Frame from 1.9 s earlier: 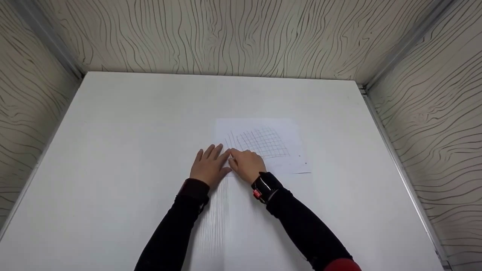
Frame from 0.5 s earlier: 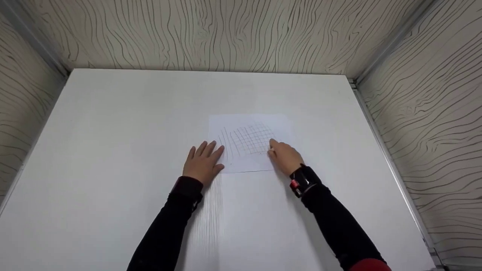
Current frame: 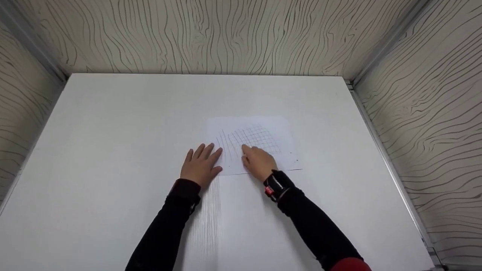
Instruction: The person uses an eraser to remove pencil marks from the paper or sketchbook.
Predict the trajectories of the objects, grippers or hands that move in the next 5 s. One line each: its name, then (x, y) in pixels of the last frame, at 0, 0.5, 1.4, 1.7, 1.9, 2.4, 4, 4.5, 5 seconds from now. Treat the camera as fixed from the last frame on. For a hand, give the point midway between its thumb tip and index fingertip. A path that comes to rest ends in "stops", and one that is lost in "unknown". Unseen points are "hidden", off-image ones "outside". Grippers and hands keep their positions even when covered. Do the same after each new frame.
small white eraser: (244, 154) (241, 153) (276, 146) (257, 150) (287, 147) (241, 152) (270, 144) hidden hidden
right hand: (252, 164) (250, 163) (279, 156) (265, 158) (288, 157) (249, 161) (274, 154) (262, 154) unknown

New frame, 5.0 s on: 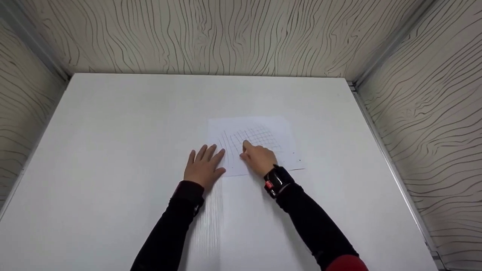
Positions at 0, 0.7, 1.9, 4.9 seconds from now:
small white eraser: hidden (250, 150) hidden (282, 148)

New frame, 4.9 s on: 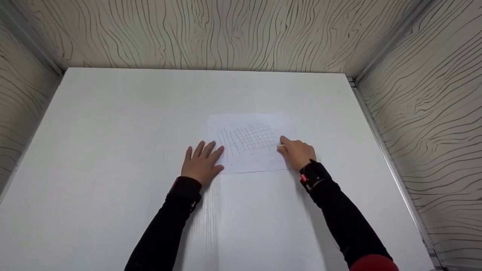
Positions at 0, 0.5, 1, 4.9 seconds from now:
small white eraser: (280, 145) (276, 145) hidden (231, 154)

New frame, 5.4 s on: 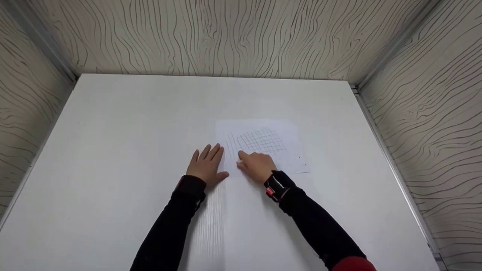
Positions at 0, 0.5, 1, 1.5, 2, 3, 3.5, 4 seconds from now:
small white eraser: (239, 160) (243, 155) (246, 151) (274, 147) (246, 151) (266, 151) (268, 150) (255, 151)

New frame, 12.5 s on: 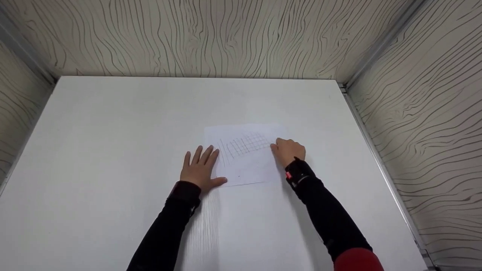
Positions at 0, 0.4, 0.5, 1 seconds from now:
right hand: (280, 155) (272, 157) (278, 157) (251, 160)

